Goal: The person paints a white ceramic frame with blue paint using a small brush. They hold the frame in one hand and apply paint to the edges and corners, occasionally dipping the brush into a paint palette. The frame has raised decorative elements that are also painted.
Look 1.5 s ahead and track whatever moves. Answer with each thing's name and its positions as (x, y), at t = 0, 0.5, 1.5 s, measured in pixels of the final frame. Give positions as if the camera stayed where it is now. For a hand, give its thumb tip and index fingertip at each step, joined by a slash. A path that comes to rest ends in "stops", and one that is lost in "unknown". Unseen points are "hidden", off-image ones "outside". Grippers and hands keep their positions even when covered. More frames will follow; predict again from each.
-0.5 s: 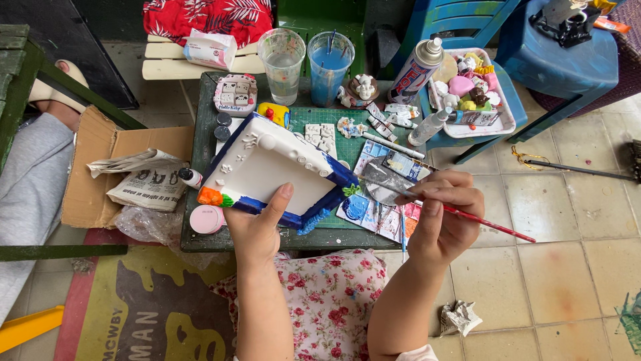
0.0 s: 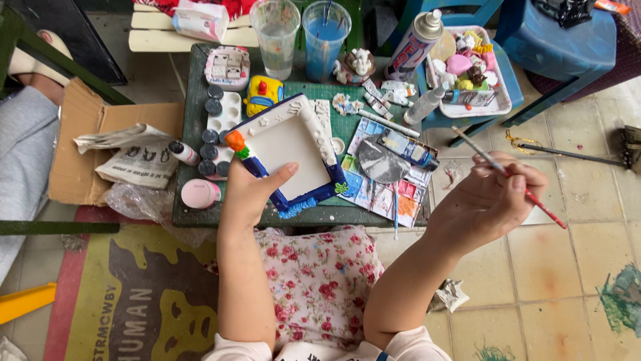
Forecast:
white and blue ceramic frame: (284, 155) (302, 204) (286, 175)
red-handled paintbrush: (509, 178) (437, 220) (378, 187)
left hand: (294, 168)/(276, 133) (307, 208)/(279, 182) (292, 181)/(266, 161)
right hand: (518, 183)/(515, 172) (442, 216)/(440, 210) (365, 184)/(366, 183)

